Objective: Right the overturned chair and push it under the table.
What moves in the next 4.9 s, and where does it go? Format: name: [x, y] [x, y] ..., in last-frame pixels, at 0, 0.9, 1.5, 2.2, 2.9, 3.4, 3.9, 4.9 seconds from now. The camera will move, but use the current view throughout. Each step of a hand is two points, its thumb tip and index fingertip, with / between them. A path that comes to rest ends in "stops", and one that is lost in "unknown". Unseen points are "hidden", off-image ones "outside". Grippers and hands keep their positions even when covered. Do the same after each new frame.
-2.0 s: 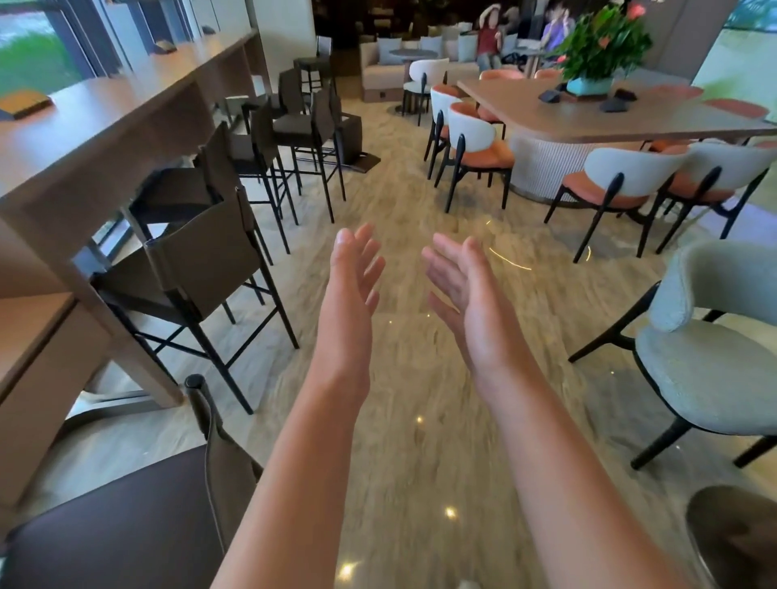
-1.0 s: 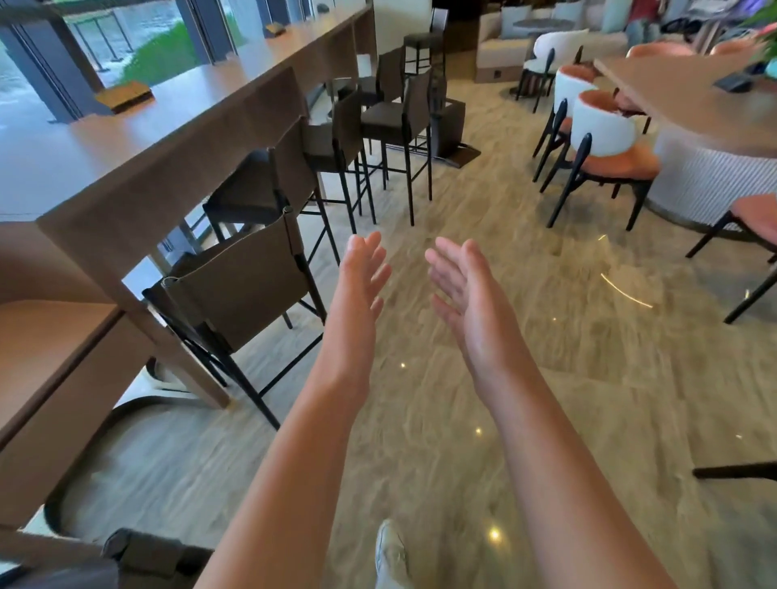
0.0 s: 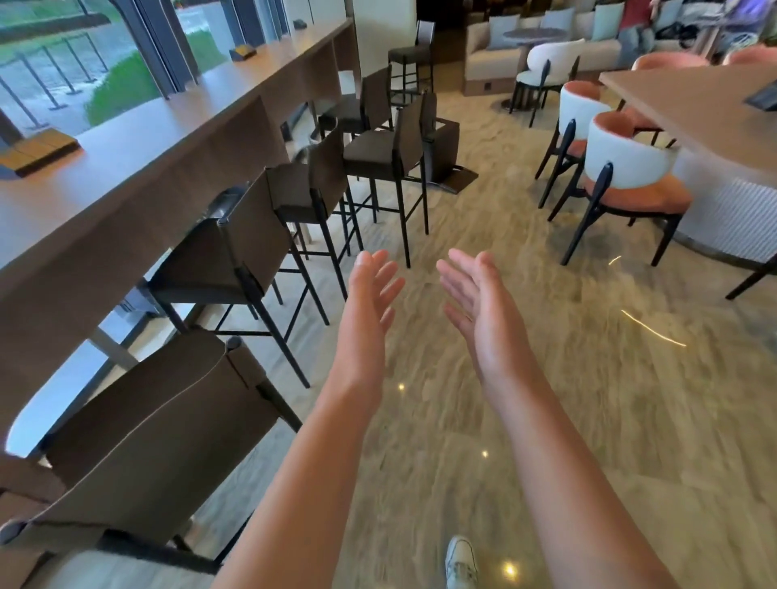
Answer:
left hand: [364, 254]/[391, 245] [381, 111]/[393, 117] [421, 76]/[429, 81] [455, 52]/[460, 57] [467, 35]/[473, 38] [486, 22]/[490, 27] [493, 19]/[495, 27] [500, 22]/[503, 27]
right hand: [481, 249]/[450, 245] [445, 111]/[434, 117] [461, 78]/[452, 85] [486, 59]/[476, 66] [491, 41]/[487, 47] [508, 30]/[501, 34] [510, 25]/[504, 30] [516, 18]/[512, 27]

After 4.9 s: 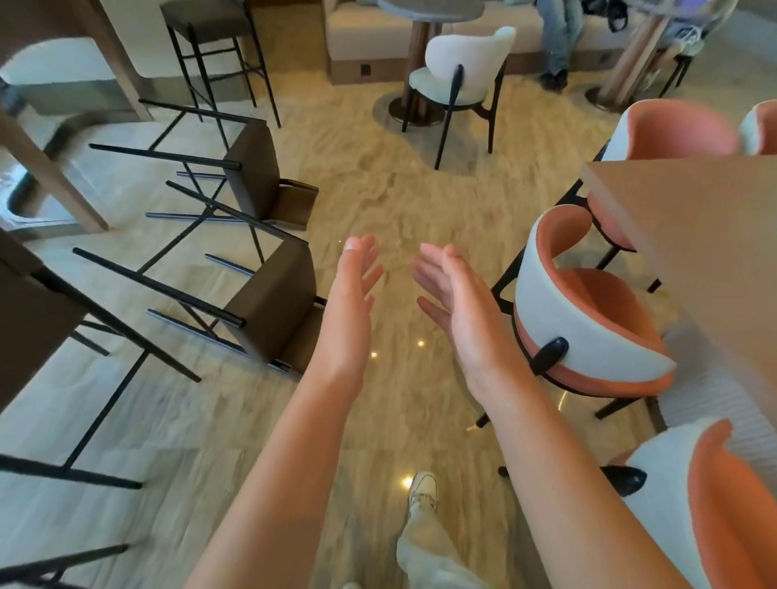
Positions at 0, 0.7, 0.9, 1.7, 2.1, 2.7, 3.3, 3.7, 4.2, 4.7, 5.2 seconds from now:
left hand: [352, 240]/[375, 230] [354, 122]/[361, 134] [322, 107]/[335, 117] [264, 54]/[268, 68] [263, 68]/[265, 82] [243, 147]/[247, 159] [246, 219]/[254, 227] [258, 261]/[268, 266] [276, 285]/[282, 291] [290, 308]/[295, 312] [297, 329]/[298, 331]
right hand: [446, 247]/[418, 238] [416, 127]/[395, 138] [386, 110]/[370, 120] [304, 51]/[292, 73] [292, 62]/[278, 80] [274, 129]/[265, 145] [280, 200]/[275, 213] [286, 235]/[283, 246] [301, 269]/[296, 277] [301, 296]/[298, 303] [307, 313]/[302, 318]

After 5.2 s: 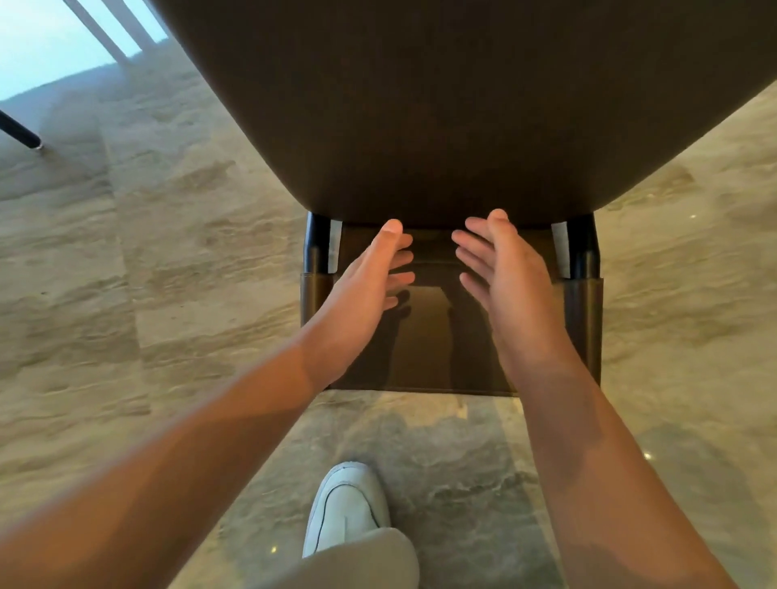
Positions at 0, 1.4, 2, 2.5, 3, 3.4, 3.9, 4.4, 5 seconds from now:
brown leather bar chair with black legs: [449, 121] [449, 121] [449, 121] [447, 202] [445, 202] [446, 203] [450, 202] [456, 196] outside
left hand: [393, 221]/[412, 229] [375, 376]/[411, 388] [392, 373]/[412, 392] [406, 382]/[414, 391] [408, 381]/[410, 386] [405, 376]/[408, 383] [405, 376]/[414, 378] [406, 380]/[414, 383] [377, 415]/[397, 428]
right hand: [492, 214]/[468, 215] [477, 388]/[469, 387] [490, 383]/[471, 388] [476, 385]/[469, 385] [470, 371]/[463, 370] [467, 371]/[460, 372] [470, 370]/[463, 379] [475, 373]/[470, 378] [517, 401]/[505, 409]

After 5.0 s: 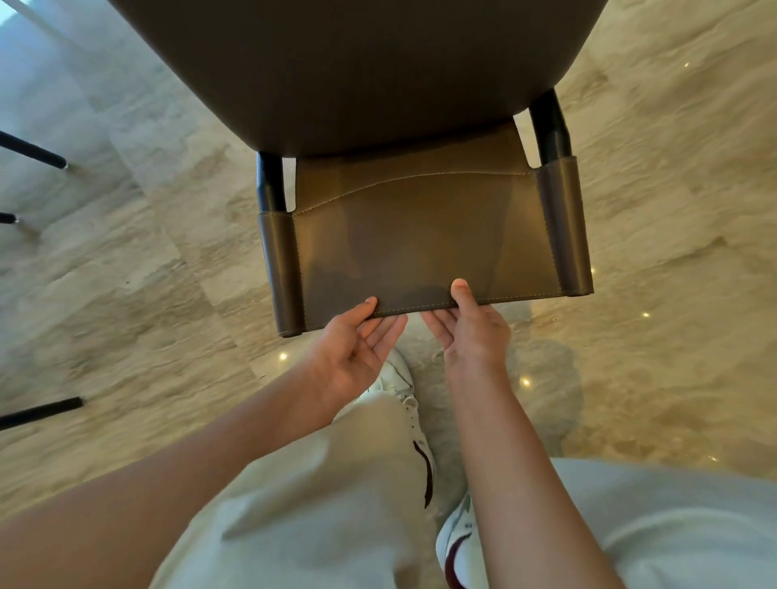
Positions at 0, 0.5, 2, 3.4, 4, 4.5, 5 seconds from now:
brown leather bar chair with black legs: [391, 91] outside hidden hidden hidden hidden hidden
left hand: [382, 303]/[393, 306] [349, 237]/[358, 241] unknown
right hand: [451, 282]/[445, 287] [478, 188]/[467, 208] unknown

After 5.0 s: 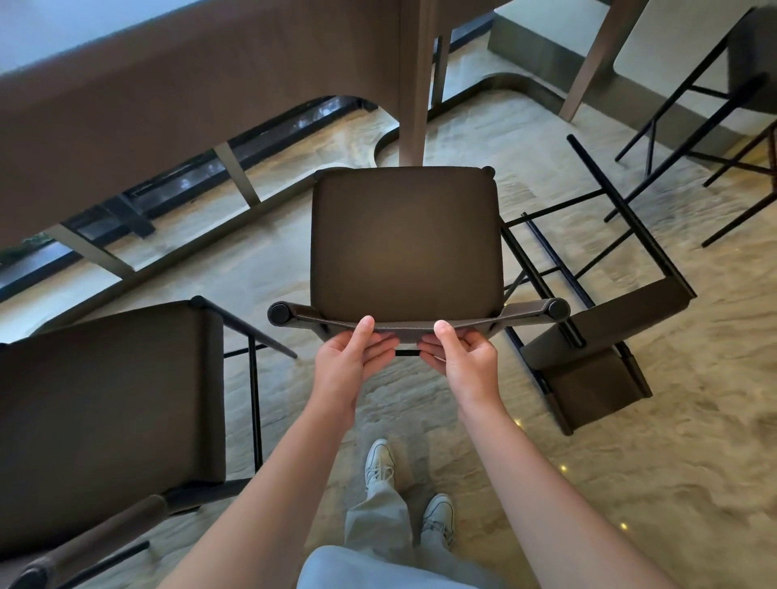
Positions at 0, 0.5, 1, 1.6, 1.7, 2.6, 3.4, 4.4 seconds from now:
brown leather bar chair with black legs: [407, 245] [406, 226] [405, 220] stops
left hand: [372, 318]/[383, 335] [372, 261]/[382, 280] [373, 237]/[382, 257] [364, 251]/[377, 249] [359, 244]/[372, 238] [519, 106]/[545, 95] outside [719, 95]/[738, 113]
right hand: [439, 322]/[435, 327] [434, 266]/[432, 273] [433, 243]/[430, 251] [442, 234]/[427, 245] [451, 230]/[430, 239] [735, 144]/[629, 139] outside outside

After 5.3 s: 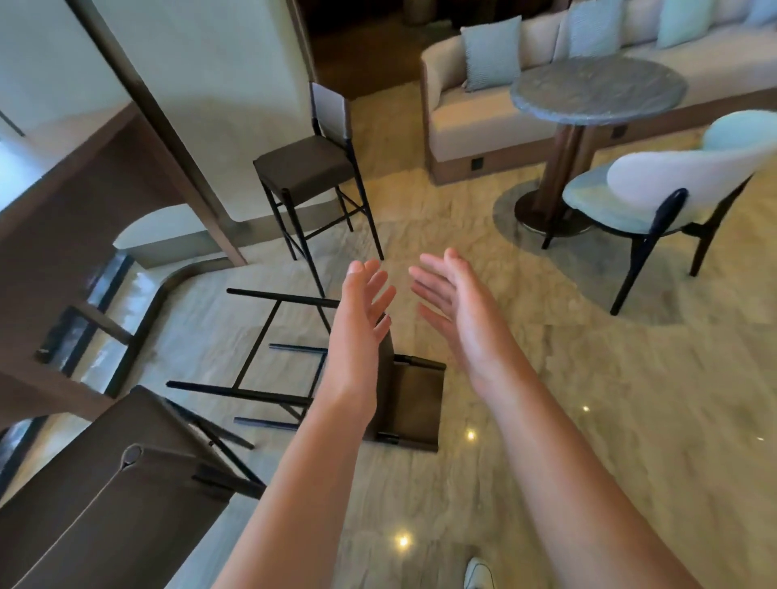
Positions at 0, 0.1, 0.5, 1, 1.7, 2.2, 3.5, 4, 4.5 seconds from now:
left hand: [359, 263]/[382, 254] [390, 251]/[410, 245] [414, 223]/[431, 221] [379, 168]/[396, 169] [415, 116]/[423, 124] [367, 128]/[364, 138] [324, 196]/[315, 211] [335, 200]/[324, 219] [349, 227]/[340, 242]
right hand: [447, 250]/[419, 249] [481, 240]/[448, 240] [505, 225]/[475, 226] [443, 166]/[428, 174] [466, 123]/[450, 137] [409, 122]/[391, 140] [336, 181]/[330, 204] [344, 183]/[338, 205] [362, 208]/[356, 230]

